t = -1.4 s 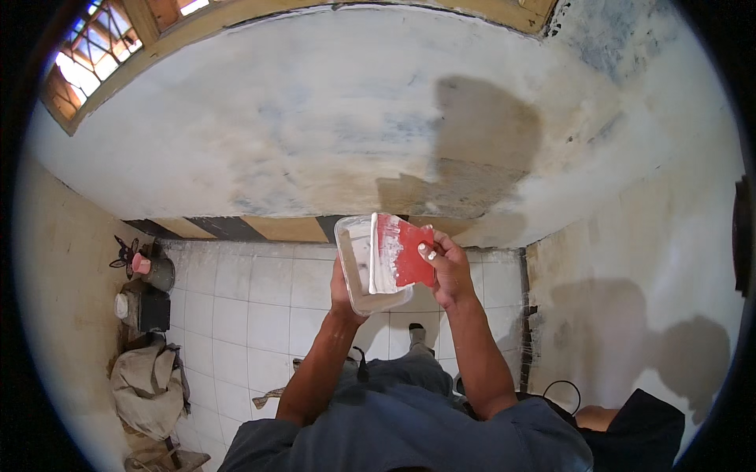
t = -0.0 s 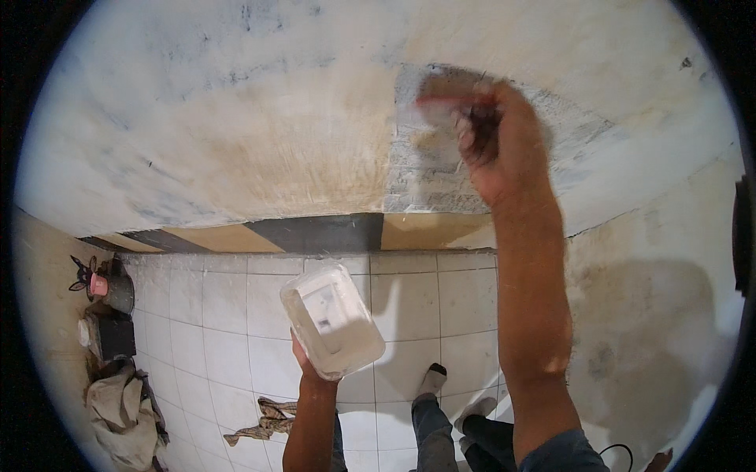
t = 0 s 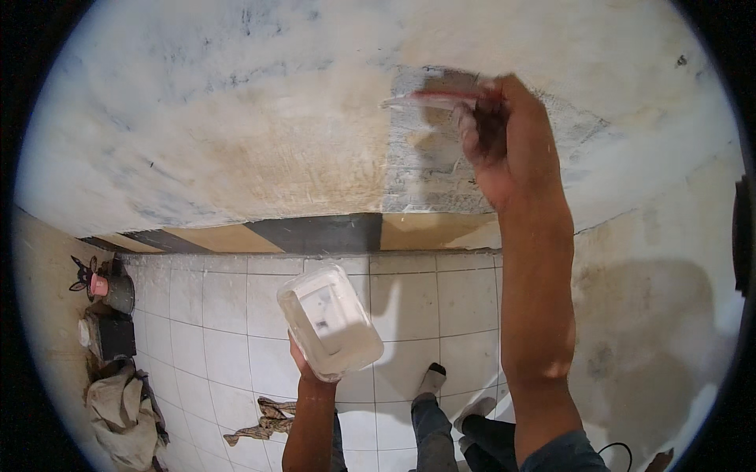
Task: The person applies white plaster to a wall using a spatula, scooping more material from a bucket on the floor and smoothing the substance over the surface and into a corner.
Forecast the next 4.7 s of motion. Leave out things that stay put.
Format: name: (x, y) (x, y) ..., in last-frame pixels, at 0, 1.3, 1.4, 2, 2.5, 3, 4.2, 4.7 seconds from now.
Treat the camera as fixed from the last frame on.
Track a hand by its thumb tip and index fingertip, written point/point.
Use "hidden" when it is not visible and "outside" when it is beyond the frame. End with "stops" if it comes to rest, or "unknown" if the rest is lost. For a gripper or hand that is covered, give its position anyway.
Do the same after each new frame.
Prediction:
red plastic spatula: (455, 97) (416, 177) (467, 177) (403, 118) (451, 222) (384, 319) (488, 214) (556, 152)
clear rectangular plaster tub: (330, 322) (322, 329) (327, 328) (324, 329) (335, 320) (332, 323) (357, 300) (354, 306)
left hand: (290, 321)/(316, 295) (281, 332)/(307, 308) (286, 330)/(312, 309) (281, 329)/(309, 304) (295, 324)/(320, 293) (298, 313)/(332, 292) (315, 292)/(349, 272) (313, 293)/(349, 272)
right hand: (490, 83)/(480, 89) (399, 215)/(398, 211) (452, 202)/(456, 197) (372, 177)/(368, 172) (466, 248)/(474, 223) (399, 299)/(405, 298) (517, 230)/(509, 210) (588, 158)/(580, 150)

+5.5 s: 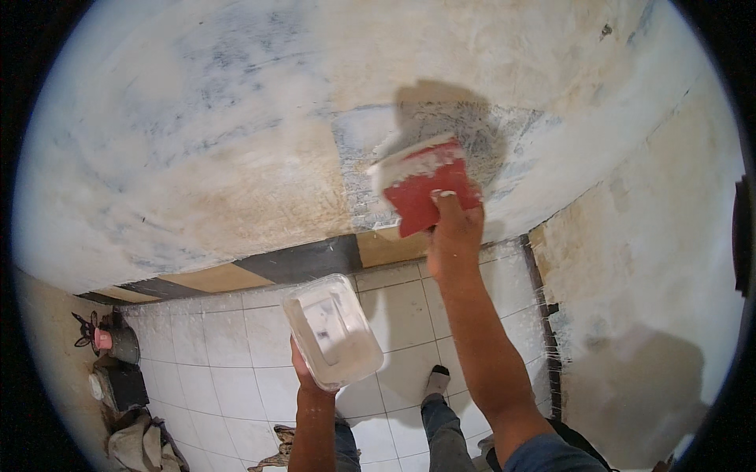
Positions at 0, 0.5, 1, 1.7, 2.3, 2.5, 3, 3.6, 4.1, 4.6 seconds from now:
red plastic spatula: (425, 182) (428, 184) (409, 121) (526, 159) (424, 172) (507, 137) (551, 117) (469, 195) (348, 320) (347, 317)
clear rectangular plaster tub: (332, 332) (334, 337) (330, 335) (332, 334) (328, 336) (338, 335) (367, 320) (349, 326) (319, 327) (319, 329)
left hand: (293, 336)/(315, 313) (295, 338)/(317, 318) (296, 340)/(314, 317) (293, 337)/(314, 315) (288, 339)/(309, 318) (302, 335)/(320, 317) (329, 323)/(348, 301) (311, 326)/(330, 303) (287, 323)/(312, 301) (280, 324)/(312, 307)
right hand: (438, 187)/(441, 172) (419, 218)/(422, 212) (381, 145)/(392, 141) (509, 176)/(513, 172) (392, 215)/(411, 213) (479, 162)/(487, 159) (532, 134)/(536, 132) (463, 218)/(462, 215) (372, 299)/(369, 281) (361, 315)/(362, 299)

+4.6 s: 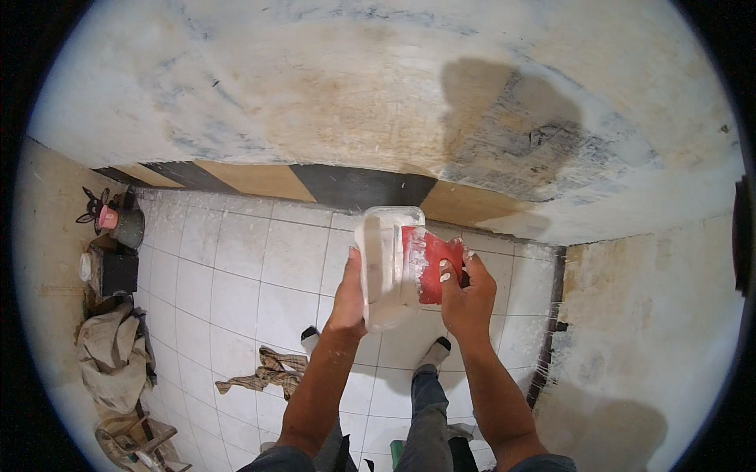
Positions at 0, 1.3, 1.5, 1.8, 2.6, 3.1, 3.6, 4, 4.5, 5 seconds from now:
red plastic spatula: (430, 264) (512, 228) (515, 219) (516, 198) (510, 201) (531, 161) (530, 187) (612, 175) (546, 141) (635, 189)
clear rectangular plaster tub: (390, 268) (464, 218) (452, 223) (398, 232) (352, 289) (357, 291) (370, 295) (389, 297) (407, 305) (410, 310)
left hand: (350, 250)/(387, 242) (434, 193)/(470, 186) (417, 201)/(451, 190) (361, 229)/(393, 208) (329, 287)/(352, 265) (346, 291)/(356, 269) (341, 294)/(373, 276) (361, 292)/(388, 277) (373, 296)/(400, 279) (382, 306)/(404, 290)
right hand: (447, 267)/(452, 251) (532, 237)/(532, 227) (534, 228)/(535, 218) (534, 211)/(528, 202) (517, 208)/(519, 201) (536, 170)/(539, 164) (520, 204)/(523, 190) (585, 176)/(593, 181) (524, 173)/(526, 168) (617, 192)/(626, 199)

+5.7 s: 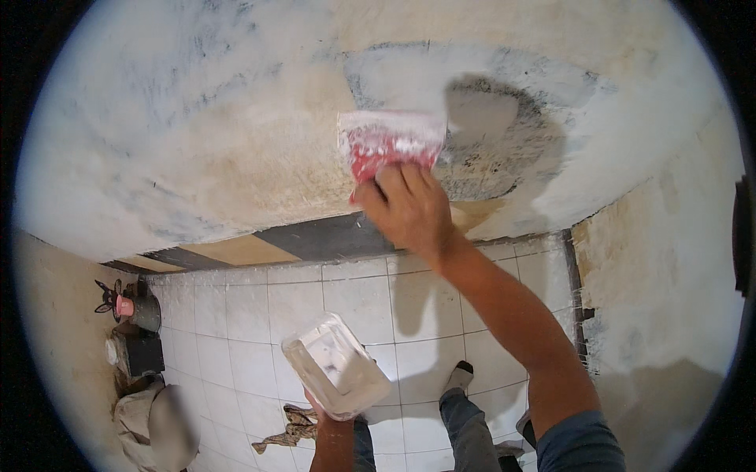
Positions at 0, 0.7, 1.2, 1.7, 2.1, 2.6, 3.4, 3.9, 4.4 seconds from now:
red plastic spatula: (392, 145) (378, 136) (593, 101) (414, 161) (490, 184) (361, 112) (322, 182) (428, 205) (377, 185)
clear rectangular plaster tub: (335, 366) (338, 366) (352, 356) (340, 359) (348, 358) (353, 359) (344, 359) (341, 362) (339, 365)
left hand: (347, 366)/(334, 345) (329, 366)/(340, 348) (333, 358)/(341, 340) (314, 362)/(337, 336) (315, 356)/(347, 337) (341, 360)/(351, 343) (376, 363)/(361, 346) (317, 363)/(345, 344) (307, 367)/(341, 346)
right hand: (372, 195)/(376, 192) (358, 147)/(361, 138) (577, 101)/(584, 105) (384, 225)/(404, 219) (477, 224)/(481, 218) (319, 151)/(325, 133) (302, 219)/(307, 208) (424, 231)/(427, 229) (363, 205)/(362, 198)

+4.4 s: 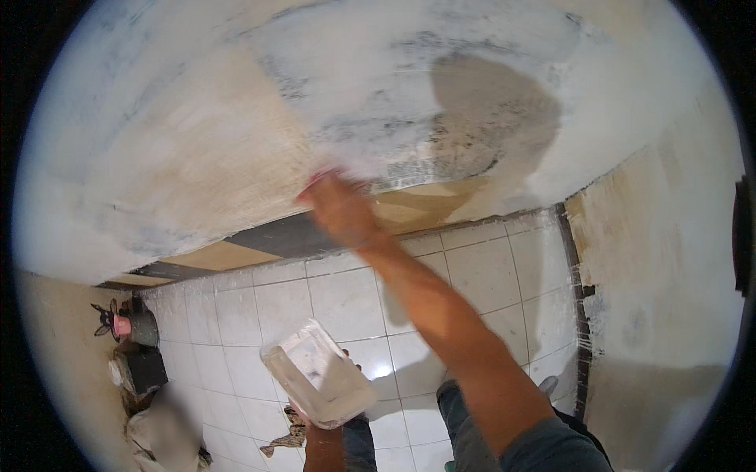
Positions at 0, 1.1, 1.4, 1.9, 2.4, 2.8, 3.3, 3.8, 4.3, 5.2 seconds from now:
red plastic spatula: (331, 181) (459, 154) (457, 183) (300, 184) (394, 290) (341, 333) (339, 330) (325, 341) (335, 334) (336, 334)
clear rectangular plaster tub: (318, 373) (314, 370) (320, 368) (326, 362) (315, 358) (313, 346) (318, 348) (325, 350) (317, 351) (307, 342)
left hand: (286, 378)/(318, 353) (276, 379)/(316, 346) (281, 379)/(324, 343) (293, 366)/(323, 341) (281, 362)/(301, 334) (276, 343)/(306, 316) (278, 341)/(314, 318) (284, 340)/(318, 318) (276, 339)/(313, 316) (267, 332)/(302, 312)
right hand: (318, 204)/(316, 196) (436, 195)/(441, 191) (460, 210)/(459, 207) (281, 212)/(288, 205) (423, 276)/(432, 254) (354, 333)/(364, 315) (355, 315)/(363, 303) (340, 325)/(344, 305) (349, 320)/(355, 301) (351, 318)/(351, 296)

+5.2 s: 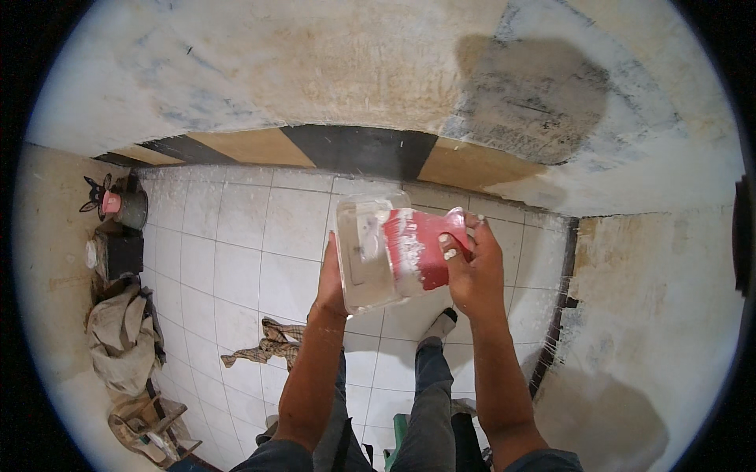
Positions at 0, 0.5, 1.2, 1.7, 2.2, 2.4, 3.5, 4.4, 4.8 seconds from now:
red plastic spatula: (422, 250) (418, 243) (416, 242) (425, 247) (425, 243) (408, 246) (480, 227) (465, 122) (472, 164)
clear rectangular plaster tub: (374, 251) (374, 245) (388, 253) (387, 248) (390, 249) (390, 247) (436, 223) (371, 277) (366, 280)
left hand: (336, 230)/(375, 220) (334, 228)/(376, 213) (352, 233)/(396, 220) (349, 233)/(393, 219) (358, 233)/(404, 222) (358, 234)/(402, 221) (399, 210)/(428, 193) (346, 282)/(373, 255) (332, 286)/(364, 259)
right hand: (447, 239)/(449, 219) (439, 240)/(447, 225) (436, 248)/(448, 234) (439, 248)/(447, 229) (430, 244)/(441, 227) (425, 245)/(434, 226) (504, 224)/(503, 216) (486, 123)/(484, 122) (473, 166)/(481, 160)

